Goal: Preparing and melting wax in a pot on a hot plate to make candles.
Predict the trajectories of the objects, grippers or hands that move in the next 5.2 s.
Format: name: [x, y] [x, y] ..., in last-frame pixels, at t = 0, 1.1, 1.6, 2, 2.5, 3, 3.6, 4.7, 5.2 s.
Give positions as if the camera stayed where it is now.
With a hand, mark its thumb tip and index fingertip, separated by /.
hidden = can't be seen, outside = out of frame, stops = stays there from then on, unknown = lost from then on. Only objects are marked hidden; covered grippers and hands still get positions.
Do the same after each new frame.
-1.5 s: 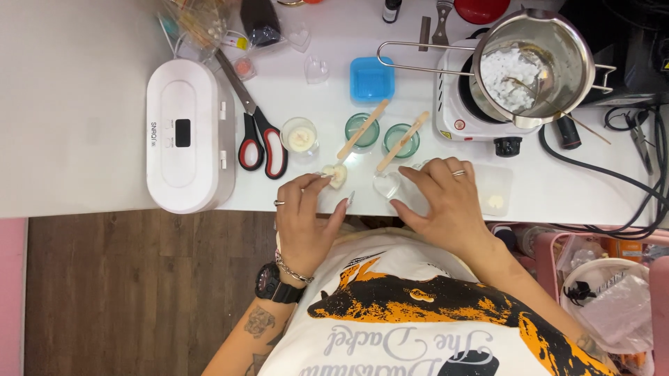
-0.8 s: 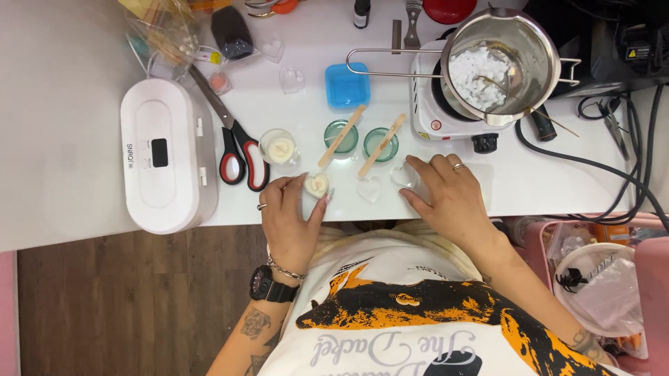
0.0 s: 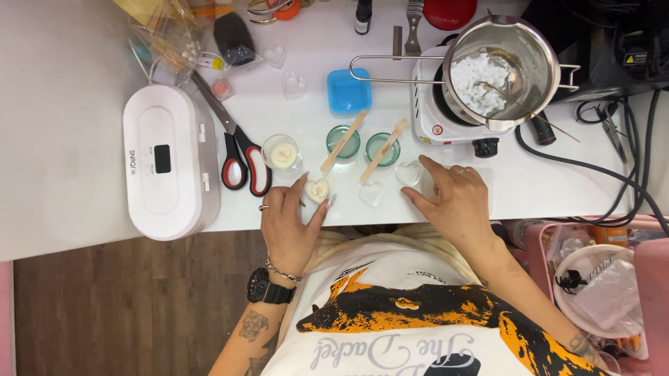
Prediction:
long gold stirring spoon: [541, 118] [545, 65] [518, 96] [528, 90] [518, 85] [549, 102] [548, 98] [527, 106] [502, 105]
right hand: [405, 192]/[422, 160] [591, 75]/[586, 66] [569, 92]/[562, 99] [582, 96]/[574, 95] [560, 93]/[554, 94] [574, 102]/[577, 110] [609, 77]/[595, 88] [557, 128]/[562, 116] [511, 126]/[514, 105]

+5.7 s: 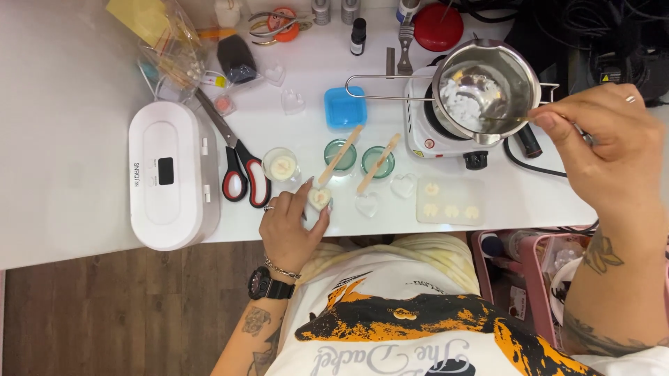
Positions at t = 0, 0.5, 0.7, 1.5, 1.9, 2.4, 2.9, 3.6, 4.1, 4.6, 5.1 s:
long gold stirring spoon: [508, 119] [516, 102] [509, 100] [505, 87] [479, 103] [493, 94] [505, 98] [523, 102] [495, 106] [494, 107] [488, 109]
right hand: [538, 119]/[541, 120] [551, 118]/[540, 110] [546, 110]/[541, 105] [535, 95]/[527, 88] [503, 108]/[502, 111] [516, 105]/[513, 104] [525, 104]/[518, 102] [566, 119]/[559, 109] [527, 114]/[524, 112] [518, 116]/[519, 117] [516, 118]/[515, 120]

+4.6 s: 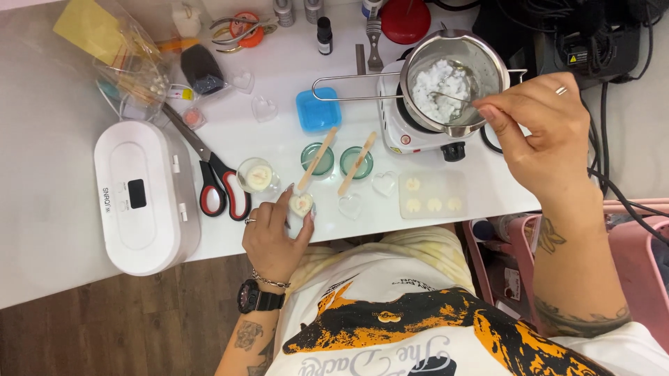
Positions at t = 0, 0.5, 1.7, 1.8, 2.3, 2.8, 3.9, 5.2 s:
long gold stirring spoon: [460, 100] [454, 103] [468, 96] [468, 98] [459, 99] [458, 105] [497, 94] [478, 108]
right hand: [485, 108]/[485, 109] [482, 110]/[482, 112] [494, 102]/[492, 105] [504, 99]/[500, 104] [489, 99]/[490, 105] [496, 106]/[493, 111] [544, 97]/[532, 101] [512, 110]/[513, 118]

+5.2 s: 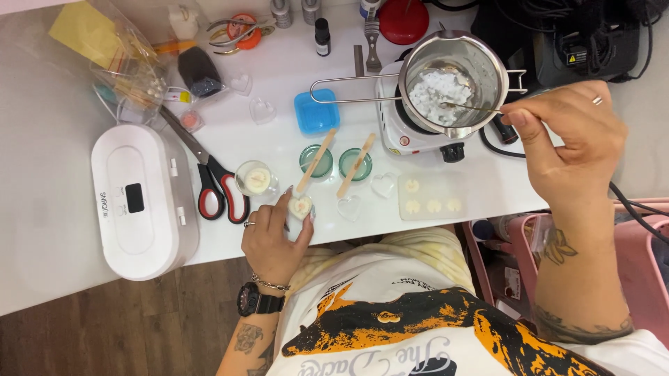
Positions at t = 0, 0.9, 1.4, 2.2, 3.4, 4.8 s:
long gold stirring spoon: [479, 109] [482, 110] [491, 110] [480, 108] [481, 92] [485, 102]
right hand: [513, 110]/[514, 119] [520, 117]/[515, 121] [529, 116]/[525, 119] [514, 113]/[512, 120] [512, 103]/[508, 103] [518, 113]/[512, 115]

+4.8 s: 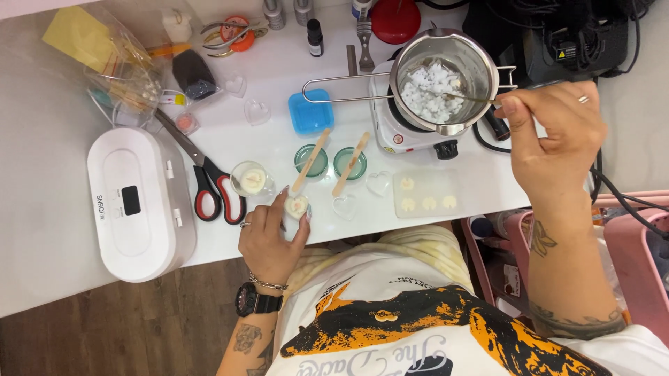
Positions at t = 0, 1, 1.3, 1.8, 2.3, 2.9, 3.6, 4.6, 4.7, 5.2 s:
long gold stirring spoon: [476, 99] [476, 91] [474, 101] [466, 114] [464, 113] [465, 111] [468, 98] [467, 91] [464, 98] [472, 111]
right hand: [508, 109]/[503, 111] [512, 104]/[504, 100] [504, 110]/[499, 110] [489, 121]/[490, 125] [484, 119]/[488, 120] [494, 118]/[494, 123] [496, 103]/[487, 97] [498, 97]/[497, 99] [498, 109]/[495, 112] [500, 122]/[495, 122]

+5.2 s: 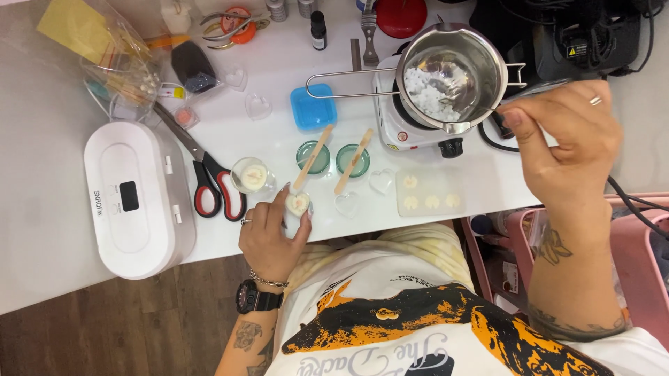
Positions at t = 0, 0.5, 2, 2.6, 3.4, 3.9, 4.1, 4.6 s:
long gold stirring spoon: [481, 109] [446, 97] [470, 101] [475, 96] [493, 88] [522, 82] [513, 85] [490, 96]
right hand: [509, 120]/[505, 120] [467, 109]/[469, 110] [492, 105]/[495, 110] [502, 108]/[503, 111] [536, 72]/[534, 78] [575, 75]/[569, 77] [544, 80]/[542, 89] [543, 84]/[532, 85]

